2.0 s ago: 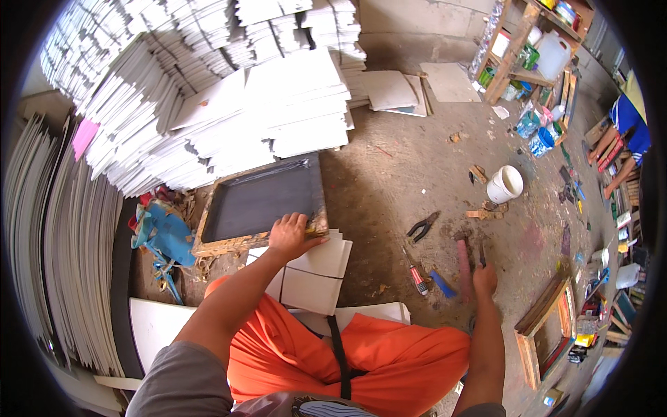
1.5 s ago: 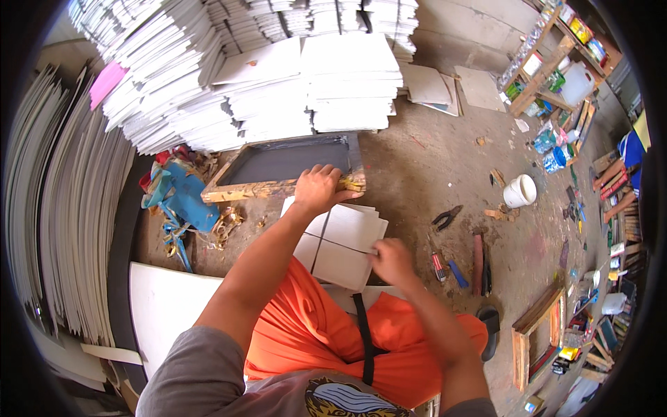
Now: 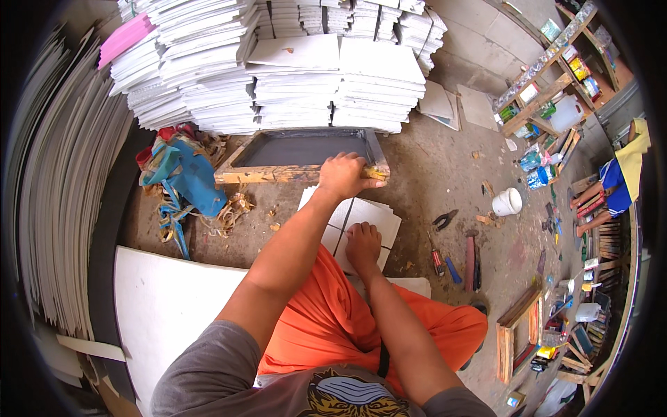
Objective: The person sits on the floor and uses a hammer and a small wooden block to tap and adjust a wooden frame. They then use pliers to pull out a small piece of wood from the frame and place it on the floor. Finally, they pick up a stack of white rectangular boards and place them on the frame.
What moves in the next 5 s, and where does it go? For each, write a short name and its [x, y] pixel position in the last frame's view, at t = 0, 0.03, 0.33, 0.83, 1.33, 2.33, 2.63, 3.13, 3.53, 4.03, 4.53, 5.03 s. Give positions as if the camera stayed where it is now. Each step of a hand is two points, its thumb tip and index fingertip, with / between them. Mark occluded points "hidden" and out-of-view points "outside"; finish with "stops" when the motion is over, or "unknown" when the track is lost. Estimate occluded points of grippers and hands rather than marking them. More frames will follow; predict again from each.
wooden screen frame with dark mesh: [304, 154] [304, 154] [304, 156] [308, 151] [317, 156] [313, 165] [318, 165] [315, 163] [360, 175] [435, 175] [424, 140] [429, 173]
strapped bundle of white boards: [352, 229] [352, 229] [358, 231] [431, 210] [451, 147] [383, 35] [385, 42] [393, 40] stops
left hand: [380, 186]/[362, 166] [381, 186]/[362, 167] [381, 187]/[361, 170] [379, 184]/[357, 168] [384, 200]/[367, 187] [392, 207]/[376, 197] [391, 206]/[378, 196] [385, 205]/[380, 189] [438, 172]/[422, 148] [425, 121]/[409, 108] [438, 184]/[424, 153] [427, 174]/[423, 147]
right hand: [349, 233]/[352, 230] [349, 232]/[353, 230] [348, 232]/[355, 233] [441, 195]/[444, 201] [471, 139]/[469, 144] [390, 19]/[414, 28] [389, 27]/[403, 29] [399, 198]/[406, 165] [426, 201]/[451, 170] [442, 201]/[471, 169] [424, 177]/[442, 164] [438, 198]/[446, 193]

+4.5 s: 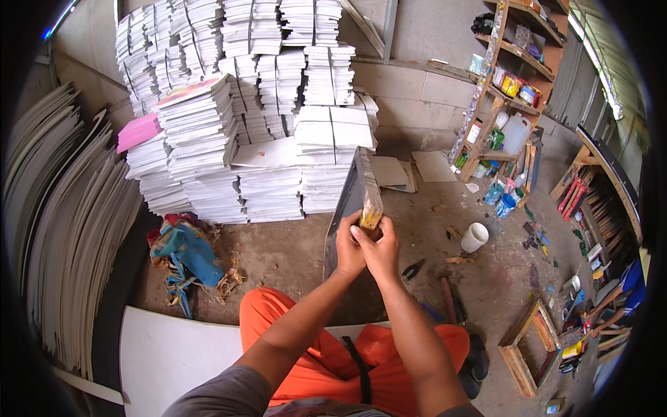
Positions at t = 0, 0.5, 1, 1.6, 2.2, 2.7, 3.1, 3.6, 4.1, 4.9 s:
wooden screen frame with dark mesh: [356, 203] [366, 226] [342, 214] [314, 224] [319, 224] [323, 224] [320, 223] [322, 224] [319, 223] [315, 229]
short brown tape strip: hidden hidden hidden hidden hidden [370, 243] [368, 243] [371, 244] [368, 245] [362, 257]
left hand: [377, 233]/[361, 213] [362, 227]/[356, 208] [376, 220]/[372, 217] [355, 221]/[351, 220] [371, 220]/[363, 223] [368, 219]/[361, 224] [367, 218]/[359, 222] [367, 219]/[360, 226] [365, 221]/[358, 226] [355, 230]/[346, 238]
right hand: [358, 228]/[374, 217] [377, 243]/[385, 238] [380, 248]/[394, 243] [366, 245]/[366, 243] [376, 246]/[377, 244] [374, 248]/[371, 247] [370, 245]/[369, 244] [376, 246]/[371, 246] [368, 250]/[368, 251] [356, 262]/[358, 254]

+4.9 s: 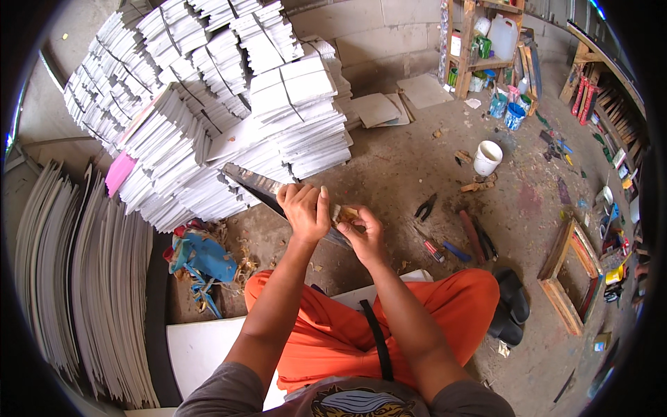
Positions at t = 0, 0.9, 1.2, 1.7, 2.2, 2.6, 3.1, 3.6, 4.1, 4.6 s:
wooden screen frame with dark mesh: [281, 201] [315, 185] [315, 183] [335, 175] [327, 180] [332, 179] stops
short brown tape strip: [347, 215] [341, 228] [332, 231] [315, 221] [321, 218] [317, 229] hidden hidden hidden hidden
left hand: [325, 190]/[320, 200] [317, 191]/[294, 178] [314, 189]/[318, 188] [304, 175]/[302, 186] [292, 174]/[291, 189] [298, 173]/[301, 191] stops
right hand: [340, 222]/[343, 213] [339, 230]/[336, 232] [330, 234]/[328, 235] [314, 225]/[314, 227] [331, 224]/[328, 226] [326, 214]/[333, 208] [311, 194]/[316, 194] [324, 196]/[325, 200] [313, 209]/[322, 207] [307, 206]/[314, 208]

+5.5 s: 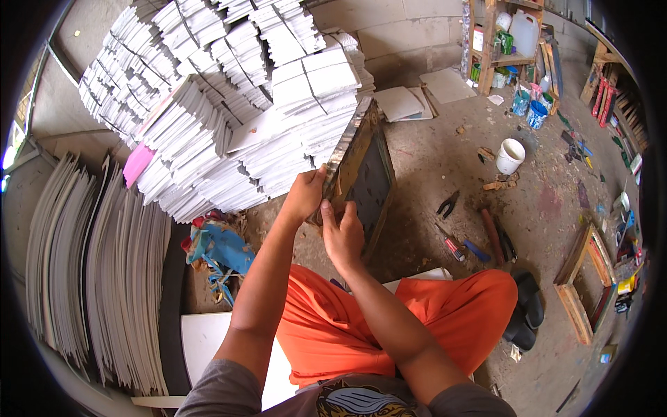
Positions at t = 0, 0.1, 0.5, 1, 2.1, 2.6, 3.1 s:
wooden screen frame with dark mesh: [359, 173] [358, 173] [359, 174] [355, 174] [358, 178] [342, 182] [345, 175]
long brown tape strip: [345, 186] [344, 185] [341, 187] [332, 196] [380, 171] [432, 211] hidden
left hand: [322, 166]/[324, 183] [322, 166]/[324, 183] [321, 166]/[323, 183] [318, 168]/[321, 182] [329, 168]/[322, 162] [293, 170]/[290, 164] [309, 165]/[306, 163]
right hand: [325, 203]/[338, 210] [328, 201]/[338, 209] [338, 200]/[344, 202] [334, 195]/[358, 187] [391, 185]/[395, 196] [425, 216]/[426, 215] [314, 232]/[333, 209]

